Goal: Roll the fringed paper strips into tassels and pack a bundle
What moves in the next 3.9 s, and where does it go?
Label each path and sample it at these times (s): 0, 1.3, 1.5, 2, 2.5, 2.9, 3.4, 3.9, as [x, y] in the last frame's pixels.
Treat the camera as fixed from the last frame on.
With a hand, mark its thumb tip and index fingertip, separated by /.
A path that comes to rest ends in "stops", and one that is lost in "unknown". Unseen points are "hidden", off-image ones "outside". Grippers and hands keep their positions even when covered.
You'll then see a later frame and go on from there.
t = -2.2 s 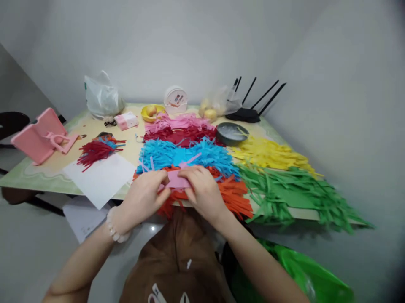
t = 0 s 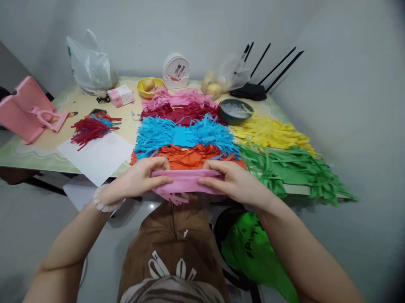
left hand: [175, 179]/[166, 179] [176, 179]/[168, 183] [174, 179]/[172, 179] [171, 181]/[176, 174] [167, 177]/[172, 185] [177, 180]/[176, 183] [177, 180]/[183, 179] [173, 184]/[182, 189]
right hand: [197, 180]/[209, 184] [200, 182]/[201, 185] [202, 181]/[198, 180] [208, 184]/[199, 185] [209, 185]/[199, 186] [209, 187]/[198, 183] [202, 183]/[195, 181] [207, 184]/[199, 187]

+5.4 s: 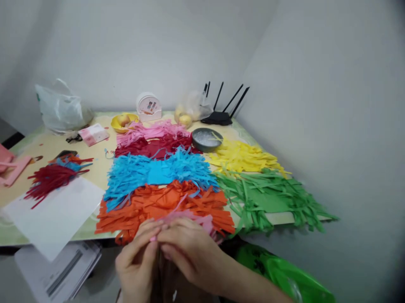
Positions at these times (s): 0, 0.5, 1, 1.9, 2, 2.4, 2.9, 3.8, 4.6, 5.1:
pink fringed paper sheet: [180, 226] hidden hidden [125, 279] [125, 278] [132, 278] [136, 279] [134, 270] outside [39, 195]
right hand: [170, 241]/[160, 243] [194, 138]/[195, 137] [194, 139]/[194, 139] [139, 250]/[139, 252] [139, 249]/[140, 250] [140, 248]/[141, 247] [143, 243]/[142, 243] [143, 249]/[143, 247] [140, 255]/[140, 250] [179, 253]/[175, 246]

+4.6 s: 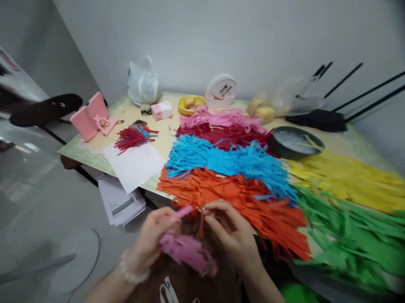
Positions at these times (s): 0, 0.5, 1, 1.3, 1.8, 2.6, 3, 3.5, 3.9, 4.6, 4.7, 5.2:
pink fringed paper sheet: [185, 242] [124, 143] hidden hidden hidden hidden hidden hidden hidden [130, 141] stops
yellow fringed paper sheet: hidden hidden [336, 167] [336, 167] [336, 167] [342, 171] [348, 172] [350, 157] [327, 63] [216, 197] [222, 203] [229, 202]
left hand: [171, 211]/[169, 220] [151, 139]/[151, 139] [312, 145]/[303, 145] [401, 190]/[397, 193] [369, 180]/[362, 172] [376, 178]/[366, 171] [386, 168]/[379, 173] outside [371, 10]/[368, 12] [223, 213]/[216, 208] [223, 217]/[211, 213] [217, 206]/[217, 201]
right hand: [209, 216]/[208, 211] [245, 234]/[240, 226] [404, 194]/[396, 192] [381, 193]/[382, 188] outside/[401, 189] [396, 180]/[392, 183] outside/[399, 176] [352, 183]/[358, 176] [358, 183]/[364, 179] [252, 213]/[250, 216] [256, 224]/[254, 221] [274, 232]/[263, 215]

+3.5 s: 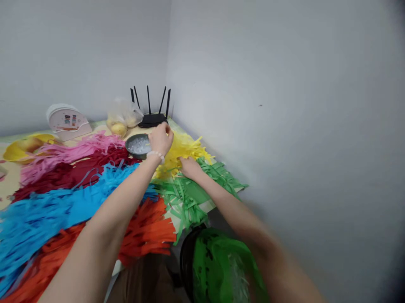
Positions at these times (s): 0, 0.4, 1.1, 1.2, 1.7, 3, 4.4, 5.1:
yellow fringed paper sheet: [176, 149] [123, 105] [97, 264] [104, 269] [114, 256] [113, 270] [125, 265] [122, 268]
left hand: [169, 132]/[170, 132] [80, 86]/[80, 87] outside outside outside outside outside outside
right hand: [178, 168]/[178, 162] [177, 169]/[179, 164] outside outside outside outside outside outside

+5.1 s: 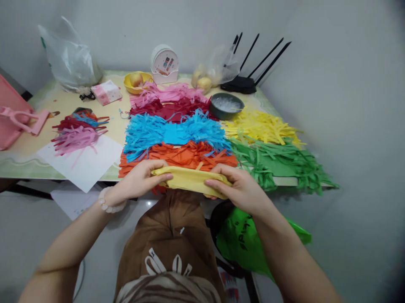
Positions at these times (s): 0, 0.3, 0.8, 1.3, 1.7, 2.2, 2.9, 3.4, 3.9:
left hand: [174, 176]/[168, 180] [167, 176]/[173, 179] [165, 183]/[173, 181] [173, 182]/[163, 185] [175, 180]/[169, 181] [174, 179]/[171, 183] [173, 177]/[176, 177] [170, 184]/[177, 189] [182, 185]/[184, 187]
right hand: [205, 181]/[212, 186] [209, 182]/[207, 182] [213, 184]/[208, 188] [207, 186]/[207, 189] [206, 185]/[209, 189] [212, 183]/[204, 186] [207, 182]/[202, 179] [211, 186]/[203, 190] [210, 199]/[196, 195]

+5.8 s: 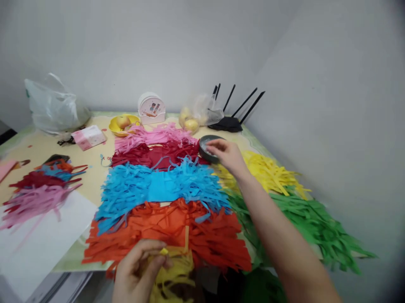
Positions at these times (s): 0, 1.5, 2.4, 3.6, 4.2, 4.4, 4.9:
green fringed paper sheet: hidden hidden hidden [286, 216] [302, 218] [302, 221] [307, 220]
right hand: [206, 149]/[204, 149] outside outside [327, 242]/[314, 232] [319, 230]/[313, 229] [319, 230]/[312, 229] [313, 236]/[295, 219]

